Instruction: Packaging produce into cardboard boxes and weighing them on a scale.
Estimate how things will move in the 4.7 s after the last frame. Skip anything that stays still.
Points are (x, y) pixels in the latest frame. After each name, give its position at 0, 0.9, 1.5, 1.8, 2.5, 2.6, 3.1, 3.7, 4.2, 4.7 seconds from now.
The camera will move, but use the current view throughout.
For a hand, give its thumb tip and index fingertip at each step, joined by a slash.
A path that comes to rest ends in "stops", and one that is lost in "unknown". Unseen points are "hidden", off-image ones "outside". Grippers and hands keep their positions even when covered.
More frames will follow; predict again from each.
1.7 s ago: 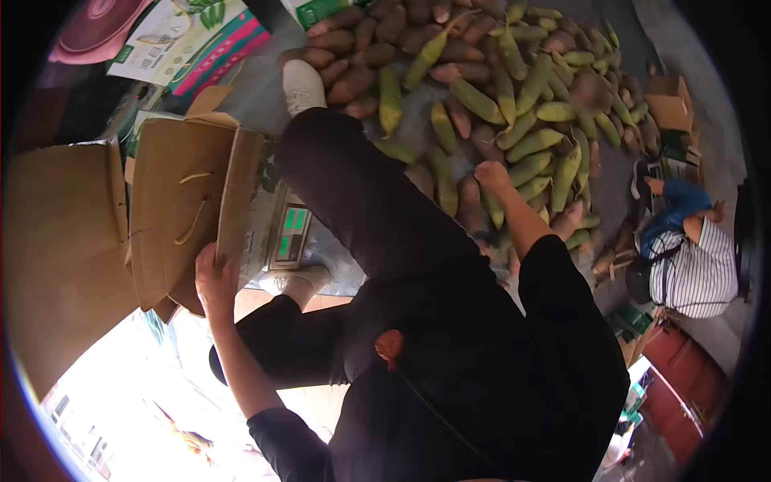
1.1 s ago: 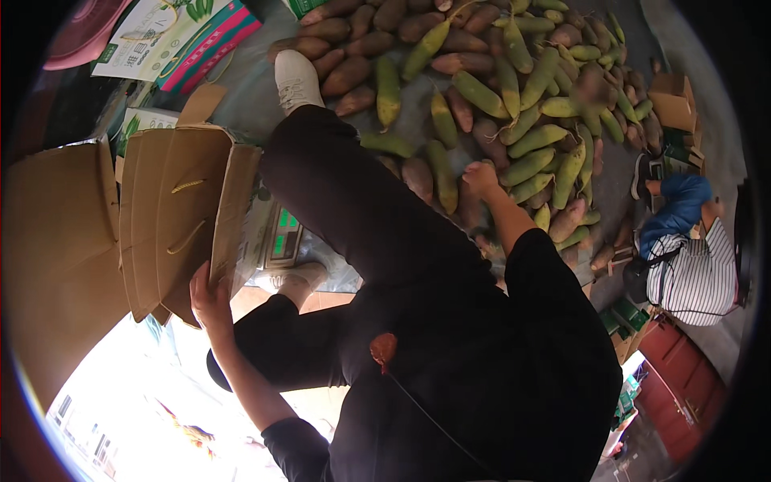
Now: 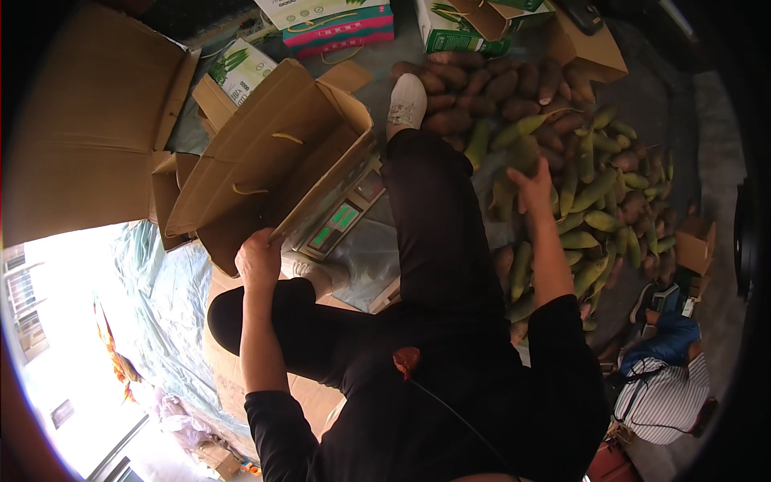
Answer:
green radish with long root: (569, 187) (569, 187) (569, 187) (569, 187) (569, 187) (569, 187) (565, 185) (559, 194) (554, 179) (527, 83)
left hand: (277, 240)/(274, 235) (280, 233)/(275, 231) (271, 236)/(266, 233) (269, 236)/(263, 231) (266, 237)/(259, 233) (265, 238)/(257, 235) (265, 236)/(259, 232) (267, 237)/(260, 233) (268, 242)/(262, 234) (280, 238)/(275, 232)
right hand: (507, 171)/(522, 153) (270, 192)/(268, 178) (458, 111)/(461, 92) (537, 221)/(539, 218) (547, 224)/(546, 220) (549, 226)/(547, 225) (551, 222)/(550, 218) (546, 226)/(545, 225) (572, 178)/(572, 178) (607, 90)/(591, 74)

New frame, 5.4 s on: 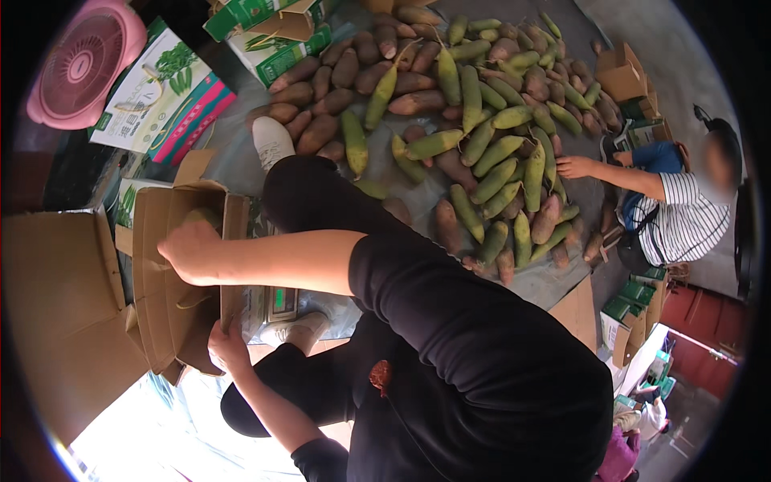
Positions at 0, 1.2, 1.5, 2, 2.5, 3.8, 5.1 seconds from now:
green radish with long root: (199, 224) (223, 236) (223, 236) (223, 236) hidden hidden hidden
green radish: (434, 143) (441, 141) (425, 123) (250, 91) (175, 293) hidden (206, 266)
green radish: (494, 180) (494, 180) (494, 180) (494, 180) (494, 180) (494, 180) (482, 127)
right hand: (178, 260)/(177, 257) (426, 157)/(417, 147) (423, 133)/(427, 108) (287, 76)/(283, 33) (188, 318)/(164, 301) (476, 192)/(472, 188) (493, 121)/(510, 105)

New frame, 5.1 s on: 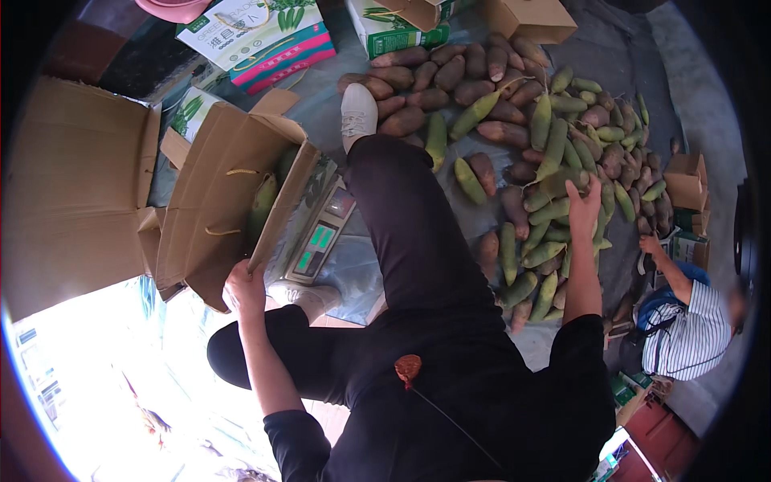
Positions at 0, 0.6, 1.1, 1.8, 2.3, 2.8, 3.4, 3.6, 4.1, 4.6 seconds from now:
green radish: (559, 183) (253, 115) hidden hidden hidden hidden hidden hidden hidden hidden
green radish: (543, 253) (543, 253) (543, 253) (543, 253) (554, 248) (559, 234) (485, 79) (302, 61) (252, 188) (240, 239)
left hand: (260, 268)/(255, 265) (259, 264)/(252, 262) (261, 265)/(252, 259) (247, 268)/(238, 263) (249, 265)/(241, 261) (253, 267)/(248, 263) (259, 266)/(253, 261) (259, 266)/(253, 257) (258, 264)/(247, 257) (248, 266)/(240, 260)
right hand: (569, 182)/(588, 173) (261, 111)/(277, 74) (261, 152)/(266, 122) (543, 248)/(548, 238) (526, 261)/(524, 255) (538, 244)/(537, 234) (508, 93)/(523, 63) (327, 69)/(327, 5) (206, 263)/(201, 240) (445, 133)/(445, 121)

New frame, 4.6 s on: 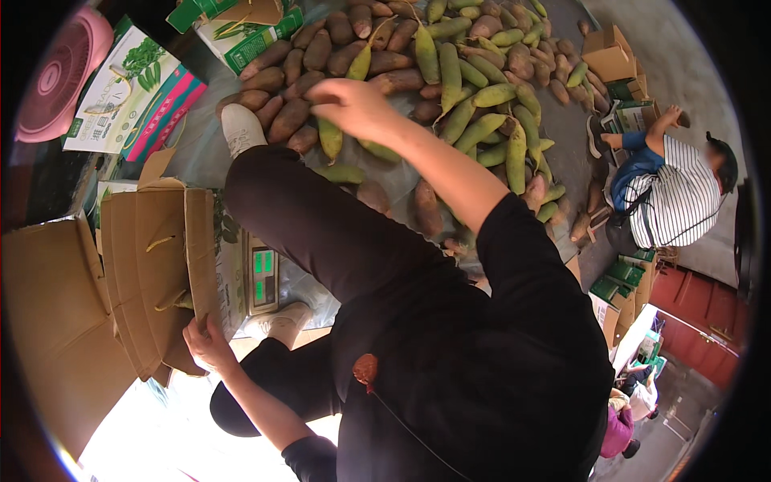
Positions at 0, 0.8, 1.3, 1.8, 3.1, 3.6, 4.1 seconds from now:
green radish: (450, 192) (450, 192) (443, 182) (449, 166) hidden (187, 298) (187, 298)
right hand: (316, 110)/(312, 98) (448, 185)/(456, 171) (435, 189)/(449, 168) (442, 176)/(447, 155) (163, 342)/(146, 320) (354, 111)/(354, 96) (471, 209)/(472, 203)

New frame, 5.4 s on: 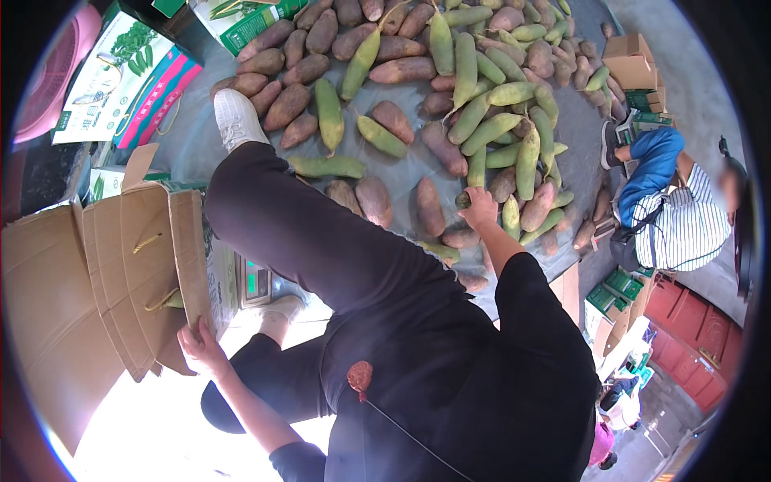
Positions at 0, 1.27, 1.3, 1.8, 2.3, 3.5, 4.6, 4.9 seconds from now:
green radish: (465, 200) (111, 159) (104, 182) (165, 252) stops
green radish: (440, 252) (440, 252) (440, 252) (440, 252) (440, 252) (425, 250) (410, 171) (405, 122)
left hand: (199, 321)/(192, 325) (206, 320)/(199, 321) (206, 319)/(198, 321) (201, 317)/(195, 319) (197, 321)/(189, 324) (194, 323)/(186, 328) (202, 333)/(187, 322) (200, 336)/(185, 329)
right hand: (462, 214)/(467, 192) (127, 125)/(130, 85) (107, 152)/(106, 116) (319, 96)/(321, 83) (453, 226)/(458, 221) (450, 245)/(450, 251) (421, 164)/(439, 140) (406, 120)/(431, 93)

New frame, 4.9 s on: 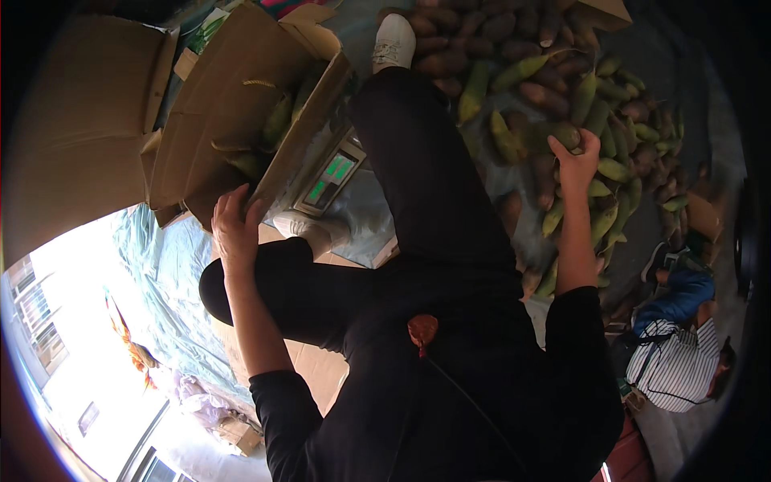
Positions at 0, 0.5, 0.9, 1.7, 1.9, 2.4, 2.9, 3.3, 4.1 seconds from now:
green radish: (551, 137) outside (277, 99) (279, 105) stops
left hand: (256, 203)/(245, 187) (261, 198)/(250, 187) (251, 200)/(244, 192) (240, 194)/(239, 188) (241, 187)/(241, 182) (237, 189)/(238, 185) (242, 181)/(242, 178) (243, 181)/(244, 177) (248, 179)/(248, 175)
right hand: (553, 136)/(578, 129) outside (254, 50)/(284, 5) (513, 205)/(514, 211) (500, 201)/(505, 198) (477, 212)/(480, 206) (477, 209)/(479, 205) (477, 210)/(478, 204) (470, 211)/(470, 209)

